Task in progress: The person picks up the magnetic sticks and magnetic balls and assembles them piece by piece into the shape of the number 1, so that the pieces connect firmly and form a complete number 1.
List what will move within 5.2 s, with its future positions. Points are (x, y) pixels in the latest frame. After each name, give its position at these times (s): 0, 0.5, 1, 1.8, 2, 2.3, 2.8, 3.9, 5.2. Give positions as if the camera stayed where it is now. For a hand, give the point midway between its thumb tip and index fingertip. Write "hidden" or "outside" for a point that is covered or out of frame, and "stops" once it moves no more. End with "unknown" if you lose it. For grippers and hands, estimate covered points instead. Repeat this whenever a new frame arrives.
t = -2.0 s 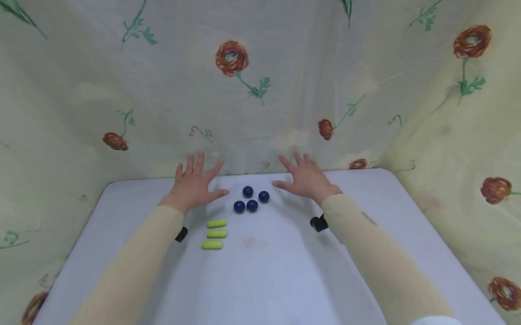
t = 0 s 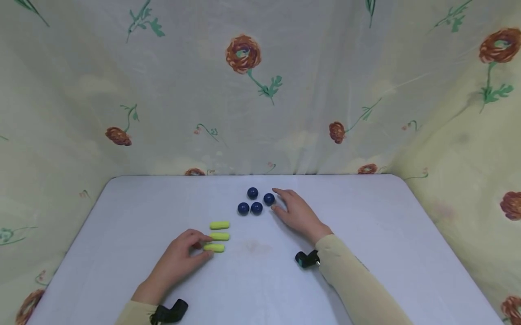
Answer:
dark blue magnetic ball: (269, 200) (269, 199) (271, 199) (279, 209) (281, 211) (281, 213) (279, 218) (276, 223) (275, 223)
yellow-green magnetic stick: (214, 248) (214, 248) (214, 248) (214, 248) (213, 247) (214, 247) (214, 247) (214, 249) (252, 248)
left hand: (221, 241) (222, 244) (222, 244) (222, 244) (221, 243) (221, 243) (221, 243) (223, 245) (259, 245)
right hand: (277, 195) (271, 196) (271, 196) (278, 206) (281, 208) (284, 209) (283, 214) (281, 218) (281, 219)

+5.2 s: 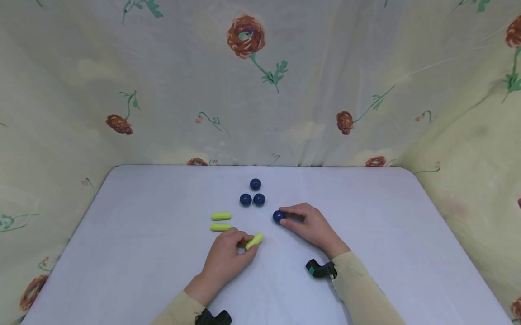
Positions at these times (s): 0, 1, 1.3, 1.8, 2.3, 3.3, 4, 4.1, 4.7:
yellow-green magnetic stick: (254, 241) (270, 229) (272, 229) (273, 230) stops
left hand: (261, 238) (276, 228) (277, 228) (278, 228) (279, 229) (279, 229) (279, 229) (279, 229) (262, 220)

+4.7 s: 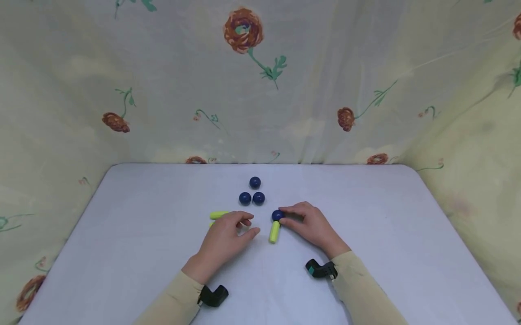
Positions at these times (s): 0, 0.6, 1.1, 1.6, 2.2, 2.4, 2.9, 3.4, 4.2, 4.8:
dark blue magnetic ball: (245, 199) (245, 199) (245, 199) (245, 199) (244, 198) (244, 198) (241, 199) (240, 207) (249, 227) (256, 235)
left hand: (262, 219) (246, 207) (248, 199) (250, 195) (253, 195) (253, 195) (250, 196) (250, 203) (259, 221) (265, 230)

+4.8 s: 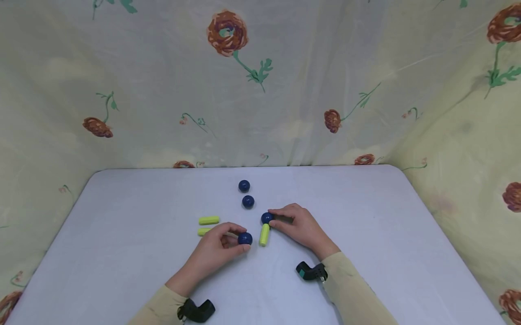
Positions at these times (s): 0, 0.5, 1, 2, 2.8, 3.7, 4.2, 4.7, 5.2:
dark blue magnetic ball: (245, 239) (247, 243) (249, 250) (255, 251) (258, 248) (257, 248) (257, 247) stops
left hand: (254, 234) (256, 239) (258, 246) (262, 247) (264, 244) (264, 243) (264, 242) (263, 242) (227, 231)

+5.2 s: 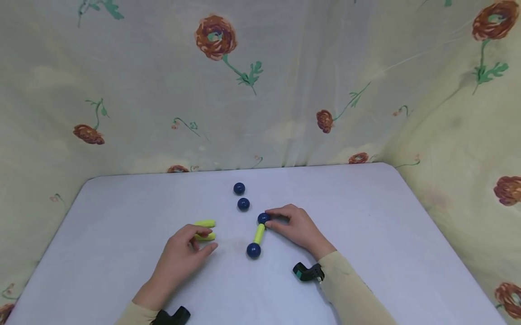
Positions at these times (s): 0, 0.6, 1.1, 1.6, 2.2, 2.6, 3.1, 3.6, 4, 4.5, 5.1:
yellow-green magnetic stick: (206, 237) (205, 237) (204, 237) (204, 239) (205, 241) (204, 242) (204, 243) (211, 248) (220, 254) (229, 256) (237, 259)
left hand: (223, 234) (213, 233) (212, 234) (213, 236) (216, 237) (215, 238) (214, 239) (223, 242) (232, 247) (240, 251) (246, 253)

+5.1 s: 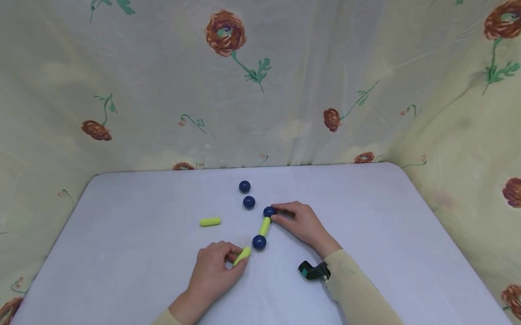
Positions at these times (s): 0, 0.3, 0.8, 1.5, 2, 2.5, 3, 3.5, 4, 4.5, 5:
yellow-green magnetic stick: (243, 256) (245, 257) (250, 258) (250, 257) (251, 258) stops
left hand: (251, 250) (253, 252) (257, 252) (257, 252) (258, 252) (258, 253) (259, 253) (259, 253) (259, 253) (255, 246) (247, 222)

